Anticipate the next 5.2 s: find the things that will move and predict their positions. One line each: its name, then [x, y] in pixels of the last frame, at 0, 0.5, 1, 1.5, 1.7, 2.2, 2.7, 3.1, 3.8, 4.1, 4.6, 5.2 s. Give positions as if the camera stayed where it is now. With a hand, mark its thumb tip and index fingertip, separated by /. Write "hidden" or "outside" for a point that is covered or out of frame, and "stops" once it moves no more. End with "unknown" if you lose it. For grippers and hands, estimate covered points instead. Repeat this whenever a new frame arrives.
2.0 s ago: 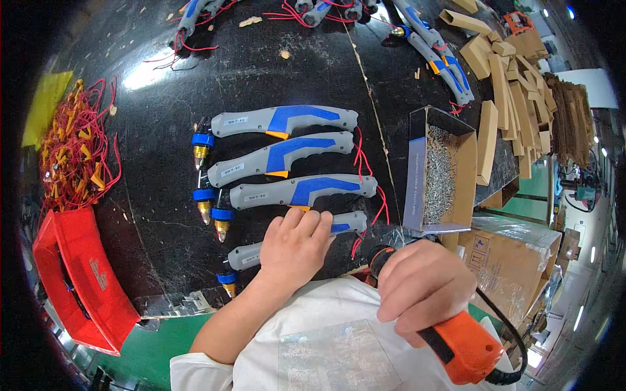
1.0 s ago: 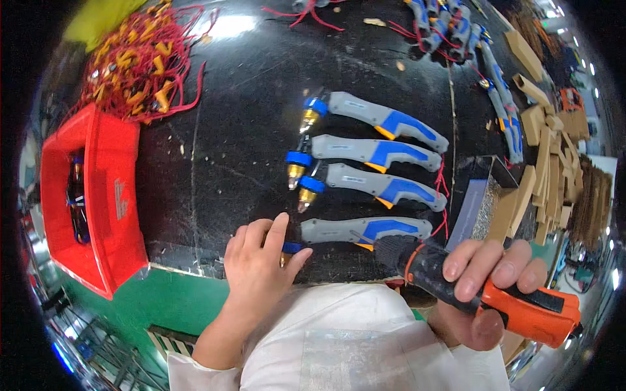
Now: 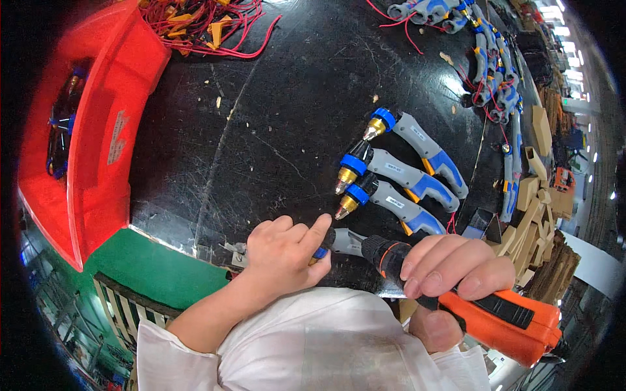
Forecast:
orange and black electric screwdriver: [465, 303] [468, 324] [420, 349] [425, 352] [417, 361] [423, 355] [457, 327] [483, 258] [483, 269] stops
grey and blue torch handle: [367, 246] [376, 247] [382, 250] [382, 249] [382, 249] [382, 246] [368, 235] [355, 226] [382, 227] [369, 223] [370, 228] [391, 206]
left hand: [321, 252]/[327, 217] [322, 250]/[328, 216] [324, 250]/[328, 216] [325, 249]/[329, 216] [325, 249]/[329, 215] [325, 248]/[330, 216] [311, 240]/[315, 205] [296, 242]/[324, 220] [372, 202]/[378, 189] [365, 237]/[391, 214] [380, 246]/[402, 229] [408, 240]/[423, 211]
right hand: [409, 330]/[462, 296] [443, 355]/[505, 323] [380, 365]/[428, 352] [387, 370]/[437, 352] [373, 374]/[397, 369] [374, 359]/[425, 343] [404, 327]/[444, 310] [502, 258]/[498, 255] [422, 245]/[442, 235] [417, 245]/[430, 239] [410, 254]/[420, 243] [409, 251]/[420, 242]

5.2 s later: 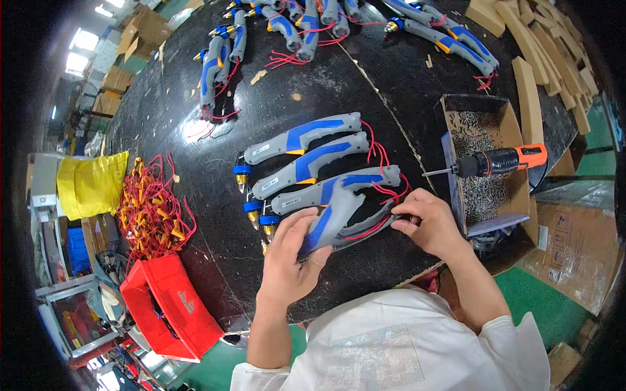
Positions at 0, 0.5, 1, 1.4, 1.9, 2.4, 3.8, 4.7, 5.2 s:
grey and blue torch handle: [328, 220] [205, 260] [302, 210] [310, 235] [310, 235] [310, 235] [334, 188] [528, 261] [491, 242]
black torch head with brass nozzle and blue ring: hidden [260, 281] [365, 240] [294, 272] [164, 325] [154, 308] hidden hidden hidden
orange trigger with red wires: hidden [341, 221] [341, 221] [352, 222] [368, 223] hidden hidden hidden hidden
left hand: [330, 247]/[315, 218] [189, 281]/[198, 250] [284, 239]/[258, 219] [291, 273]/[319, 256] [169, 323]/[167, 318] [154, 308]/[157, 312] [224, 239]/[204, 211] [394, 264]/[402, 231] [293, 207]/[283, 181]
right hand: [396, 227]/[397, 212] [287, 302]/[262, 257] [350, 288]/[346, 238] [332, 293]/[321, 267] [399, 226]/[402, 221] [213, 279]/[187, 259] [334, 217]/[321, 191] [524, 248]/[529, 245] [492, 253]/[498, 249]

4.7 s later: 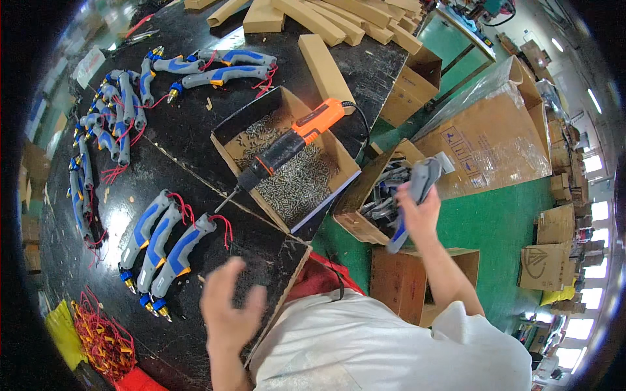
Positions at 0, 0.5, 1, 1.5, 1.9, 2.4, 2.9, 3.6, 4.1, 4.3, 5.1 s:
grey and blue torch handle: [415, 200] [384, 205] hidden hidden hidden hidden hidden hidden hidden hidden hidden
grey and blue torch handle: [180, 254] [182, 255] [190, 256] [206, 292] [206, 288] [202, 280] [202, 276] [180, 362] [175, 270] [202, 281] [187, 216]
black torch head with brass nozzle and blue ring: hidden hidden hidden hidden hidden hidden hidden [138, 362] [151, 340] [150, 368] outside
left hand: [254, 292]/[236, 264] [171, 288]/[151, 271] [180, 285]/[168, 270] [199, 326]/[195, 308] [207, 317]/[189, 299] [217, 283]/[198, 267] [198, 281]/[178, 267] [162, 375]/[157, 357] [175, 335]/[153, 314] [179, 331]/[169, 315] outside
right hand: [399, 194]/[404, 187] [392, 213]/[397, 205] [238, 267]/[221, 257] [236, 265]/[215, 253] [220, 259]/[219, 246] [218, 254]/[212, 239] [239, 246]/[229, 245] [103, 346]/[79, 325] [201, 289]/[174, 275] [219, 276]/[193, 268] [223, 246]/[199, 217]

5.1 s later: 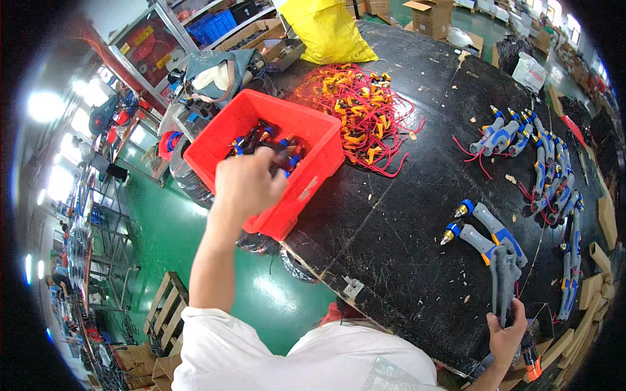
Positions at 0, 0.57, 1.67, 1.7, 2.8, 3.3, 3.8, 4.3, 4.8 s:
grey and blue torch handle: [505, 282] outside hidden hidden hidden hidden hidden hidden hidden
grey and blue torch handle: [483, 245] [483, 245] [481, 246] [481, 245] [445, 307] [444, 309] [474, 288] [425, 204] [392, 212]
black torch head with brass nozzle and blue ring: hidden hidden hidden hidden hidden hidden hidden [440, 258] [410, 262]
orange trigger with red wires: hidden hidden hidden hidden hidden hidden hidden [459, 285] [453, 297]
left hand: [285, 175]/[273, 169] [319, 156]/[319, 149] [466, 248]/[481, 231] [466, 247]/[482, 231] [445, 322]/[465, 307] [450, 323]/[465, 310] [470, 302]/[483, 283] [414, 203]/[423, 180] [384, 198]/[401, 197]
right hand: [490, 319]/[512, 302] outside outside outside [471, 325]/[467, 324] [461, 331]/[464, 329] [459, 332]/[464, 326] [452, 306]/[469, 291] [455, 311]/[463, 299]

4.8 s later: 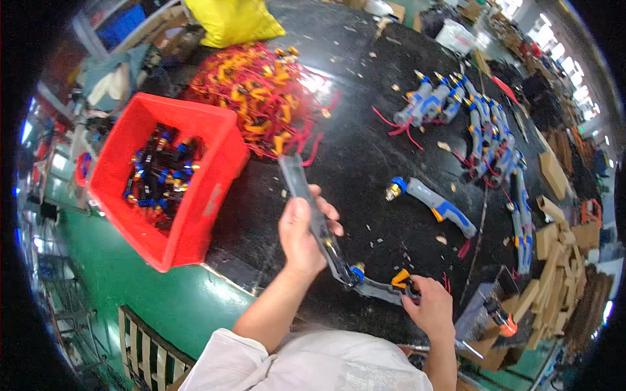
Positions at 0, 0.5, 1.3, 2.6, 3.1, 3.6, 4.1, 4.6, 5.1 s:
grey and blue torch handle: [308, 210] [309, 210] [357, 212] [393, 275] [422, 342] [418, 376] hidden hidden hidden
grey and blue torch handle: [443, 206] [443, 206] [443, 206] [443, 206] [443, 206] [443, 206] [433, 206] [418, 288] [413, 290]
black torch head with brass nozzle and blue ring: [342, 266] [341, 260] [396, 296] [146, 149] hidden hidden hidden hidden hidden
orange trigger with red wires: [401, 280] [425, 263] hidden hidden hidden hidden hidden hidden hidden
left hand: [295, 199]/[316, 189] [285, 187]/[309, 180] [341, 188]/[370, 176] [150, 159]/[149, 158] [175, 183]/[181, 173] unknown
right hand: [407, 294]/[412, 280] [430, 282]/[431, 271] [389, 315]/[394, 276] [410, 302]/[418, 271] [411, 363]/[430, 341] [409, 390]/[418, 389] [411, 361]/[414, 359] [425, 302]/[441, 291] [427, 286]/[436, 275]

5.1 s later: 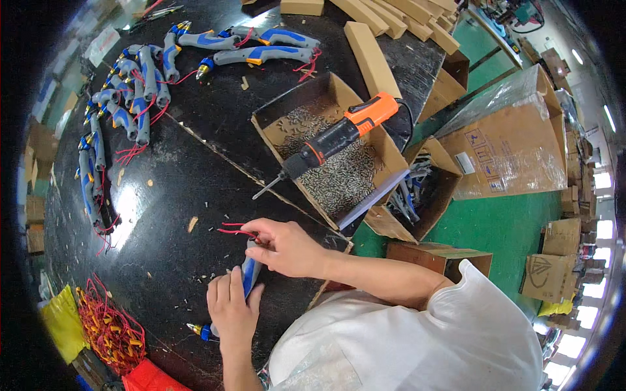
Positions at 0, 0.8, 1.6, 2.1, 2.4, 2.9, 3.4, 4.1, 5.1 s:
grey and blue torch handle: [246, 279] [192, 270] [223, 274] [223, 249] [222, 239] [91, 370] [238, 294] [456, 167] hidden
black torch head with brass nozzle and blue ring: hidden hidden [224, 318] [226, 311] [208, 324] [191, 375] outside hidden hidden
orange trigger with red wires: hidden [231, 297] [231, 297] [226, 286] [225, 282] hidden hidden hidden hidden
left hand: [259, 290]/[237, 269] [204, 288]/[198, 273] [239, 331]/[215, 314] [239, 322]/[223, 314] [208, 329]/[204, 319] [198, 379]/[189, 376] outside [168, 382]/[139, 381] [242, 308]/[177, 280]
right hand: [252, 253]/[247, 229] [274, 253]/[259, 228] [252, 274]/[232, 260] [253, 280]/[235, 263] [254, 270]/[240, 258] [124, 379]/[105, 364] [260, 275]/[230, 272] [447, 193]/[439, 181] [266, 265]/[258, 220]

